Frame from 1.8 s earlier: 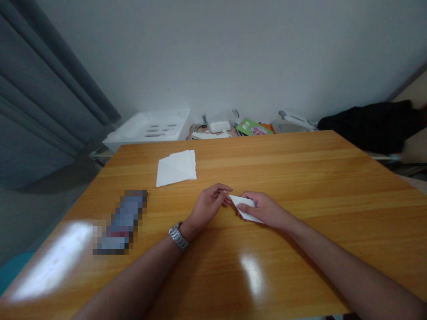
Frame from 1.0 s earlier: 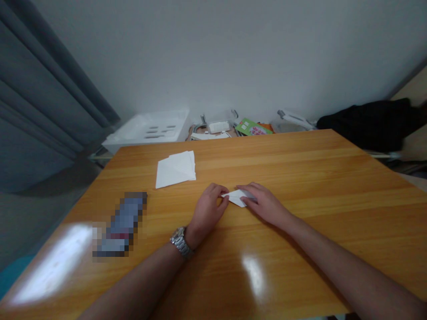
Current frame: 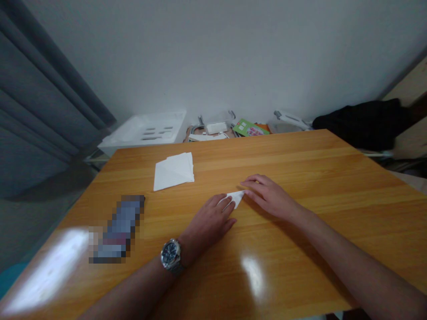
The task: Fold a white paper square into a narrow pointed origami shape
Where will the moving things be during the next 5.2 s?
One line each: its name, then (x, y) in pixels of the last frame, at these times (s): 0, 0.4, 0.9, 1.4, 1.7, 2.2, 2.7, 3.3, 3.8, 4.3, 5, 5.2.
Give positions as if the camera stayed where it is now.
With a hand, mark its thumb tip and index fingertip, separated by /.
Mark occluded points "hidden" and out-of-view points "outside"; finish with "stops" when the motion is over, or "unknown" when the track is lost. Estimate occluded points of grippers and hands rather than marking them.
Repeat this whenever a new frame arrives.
left hand: (235, 220)/(237, 205) (234, 220)/(240, 202) (237, 228)/(240, 203) (236, 228)/(239, 204) (235, 224)/(240, 200) (233, 227)/(234, 200) (225, 222)/(223, 199) (236, 220)/(234, 196) (239, 223)/(239, 201) (238, 220)/(238, 198) (235, 219)/(237, 198) (234, 218)/(237, 198)
right hand: (247, 191)/(239, 186) (248, 212)/(237, 199) (246, 214)/(236, 195) (250, 202)/(242, 187) (248, 204)/(241, 184) (243, 213)/(234, 194) (245, 209)/(239, 191) (242, 213)/(237, 192) (239, 211)/(234, 190) (238, 212)/(233, 191) (246, 208)/(243, 186) (247, 208)/(245, 186)

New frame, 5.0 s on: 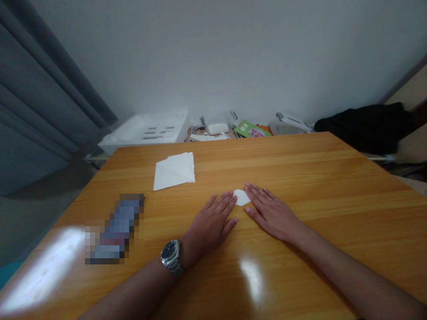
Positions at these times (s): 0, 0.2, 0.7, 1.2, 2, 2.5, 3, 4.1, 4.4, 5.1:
folded white origami paper: (241, 197) (241, 197) (240, 197) (239, 197) (237, 199) (235, 204) stops
left hand: (237, 221)/(239, 200) (236, 220)/(239, 199) (229, 219)/(230, 199) (230, 216)/(223, 197) (235, 221)/(237, 202) (232, 216)/(237, 206) (234, 213)/(234, 211) (232, 210)/(232, 211) (231, 206)/(231, 209) (230, 205)/(231, 207)

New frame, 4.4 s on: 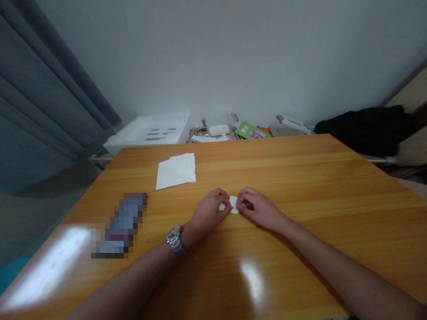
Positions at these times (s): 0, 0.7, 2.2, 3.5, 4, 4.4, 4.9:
folded white origami paper: (234, 204) (233, 204) (235, 202) (237, 202) (236, 201) (232, 200) (232, 196)
left hand: (230, 205)/(230, 208) (230, 205)/(230, 206) (232, 203)/(232, 199) (231, 201)/(233, 195) (230, 200)/(233, 194) (230, 198)/(231, 193) (228, 210)/(233, 199)
right hand: (240, 206)/(239, 209) (240, 203)/(240, 206) (237, 203)/(239, 200) (244, 202)/(242, 198) (243, 202)/(238, 200) (243, 211)/(233, 205) (241, 213)/(232, 198)

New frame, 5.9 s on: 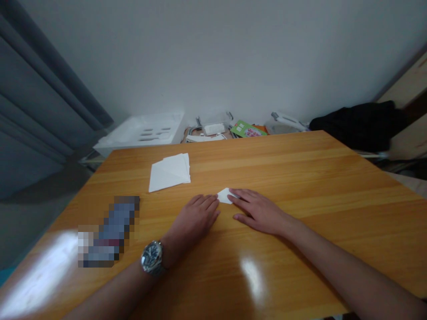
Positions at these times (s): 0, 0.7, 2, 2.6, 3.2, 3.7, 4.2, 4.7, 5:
left hand: (218, 212)/(220, 204) (225, 212)/(225, 200) (225, 213)/(225, 197) (223, 213)/(224, 198) (224, 217)/(230, 204) (227, 219)/(232, 205) (222, 213)/(227, 204) (220, 215)/(229, 204) (222, 214)/(229, 200)
right hand: (236, 218)/(229, 198) (239, 217)/(230, 197) (242, 217)/(233, 203) (239, 224)/(228, 209) (241, 214)/(231, 201) (241, 214)/(231, 200) (240, 215)/(229, 203) (239, 214)/(229, 198) (238, 212)/(229, 202)

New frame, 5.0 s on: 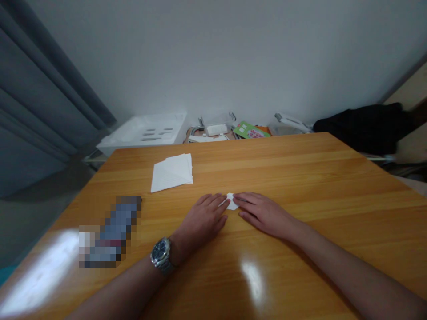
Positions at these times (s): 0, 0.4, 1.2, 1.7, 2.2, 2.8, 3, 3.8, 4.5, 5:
left hand: (225, 216)/(233, 202) (229, 216)/(232, 206) (230, 215)/(232, 211) (229, 211)/(230, 211) (227, 209)/(229, 206) (229, 209)/(231, 207) stops
right hand: (241, 214)/(232, 204) (239, 212)/(232, 210) (237, 211)/(233, 213) (236, 209)/(236, 212) (236, 207)/(234, 208) (239, 214)/(234, 211) (239, 215)/(233, 210) (243, 212)/(233, 209) (240, 217)/(233, 210) (242, 221)/(233, 205)

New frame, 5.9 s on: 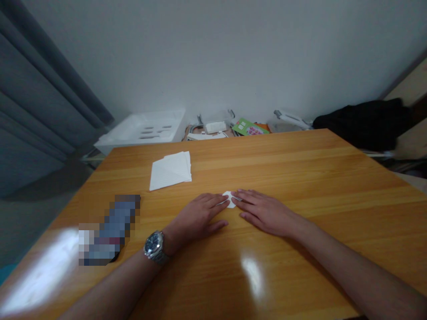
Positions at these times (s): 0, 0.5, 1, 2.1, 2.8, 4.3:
right hand: (243, 216)/(232, 201) (249, 210)/(238, 197) (245, 210)/(234, 196) stops

